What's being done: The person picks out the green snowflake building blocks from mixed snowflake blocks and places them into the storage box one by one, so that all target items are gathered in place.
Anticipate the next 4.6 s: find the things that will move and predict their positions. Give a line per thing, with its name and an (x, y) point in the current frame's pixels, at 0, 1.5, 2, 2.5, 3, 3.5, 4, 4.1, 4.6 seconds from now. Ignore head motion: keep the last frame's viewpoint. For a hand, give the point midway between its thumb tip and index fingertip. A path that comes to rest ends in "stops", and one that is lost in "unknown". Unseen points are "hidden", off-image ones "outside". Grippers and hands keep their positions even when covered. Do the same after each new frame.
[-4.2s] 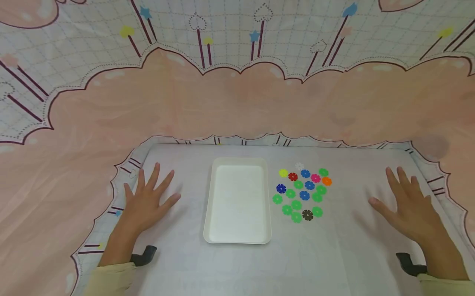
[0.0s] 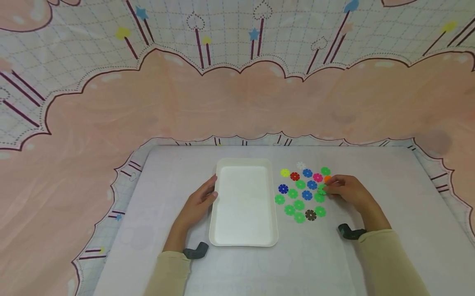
green snowflake block: (322, 189) (302, 183) (295, 180) (285, 178) (275, 178) (261, 178) (250, 178) (248, 178) (239, 178)
right hand: (319, 186) (300, 180) (292, 178) (282, 175) (271, 175) (257, 175) (246, 175) (244, 175) (235, 175)

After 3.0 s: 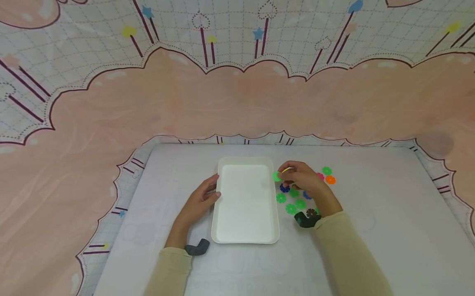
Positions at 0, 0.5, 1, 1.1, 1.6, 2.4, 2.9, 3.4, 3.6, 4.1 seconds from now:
green snowflake block: (277, 177) (263, 177) (252, 176) (250, 177) (241, 177) (230, 176) stops
right hand: (273, 174) (259, 174) (248, 174) (246, 174) (238, 174) (229, 175) stops

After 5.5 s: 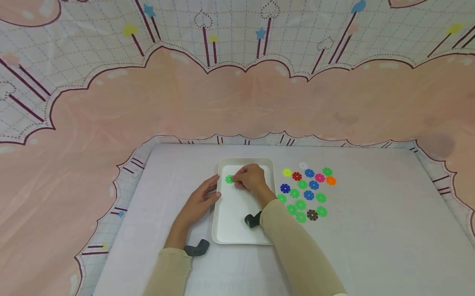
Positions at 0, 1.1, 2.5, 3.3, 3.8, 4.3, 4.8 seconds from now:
right hand: (229, 178) (228, 170) (295, 163) (322, 168) (324, 171) stops

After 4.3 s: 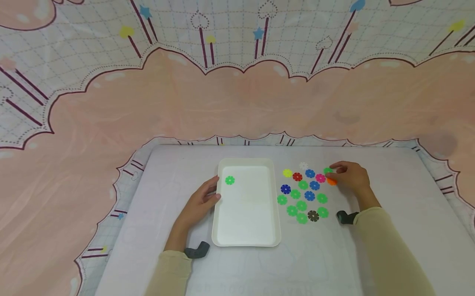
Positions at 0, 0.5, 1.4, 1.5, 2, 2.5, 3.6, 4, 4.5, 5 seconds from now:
green snowflake block: (328, 171) (330, 171) (329, 172) (330, 172) (324, 172) (308, 172) (272, 173) (263, 176) (249, 180) (237, 185)
right hand: (324, 172) (325, 172) (328, 171) (328, 170) (322, 169) (305, 167) (268, 171) (259, 174) (245, 177) (234, 183)

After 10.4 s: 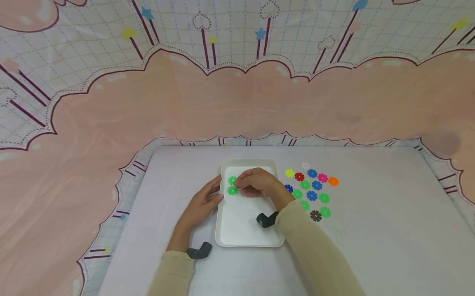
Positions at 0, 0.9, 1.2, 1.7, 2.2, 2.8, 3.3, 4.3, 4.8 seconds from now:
green snowflake block: (286, 199) (286, 199) (286, 199) (286, 199) (286, 199) (285, 199) (285, 200) (290, 193) (287, 183)
right hand: (230, 183) (261, 183) (273, 185) (282, 192) (279, 197) (279, 198) (281, 198) (286, 191) (282, 182)

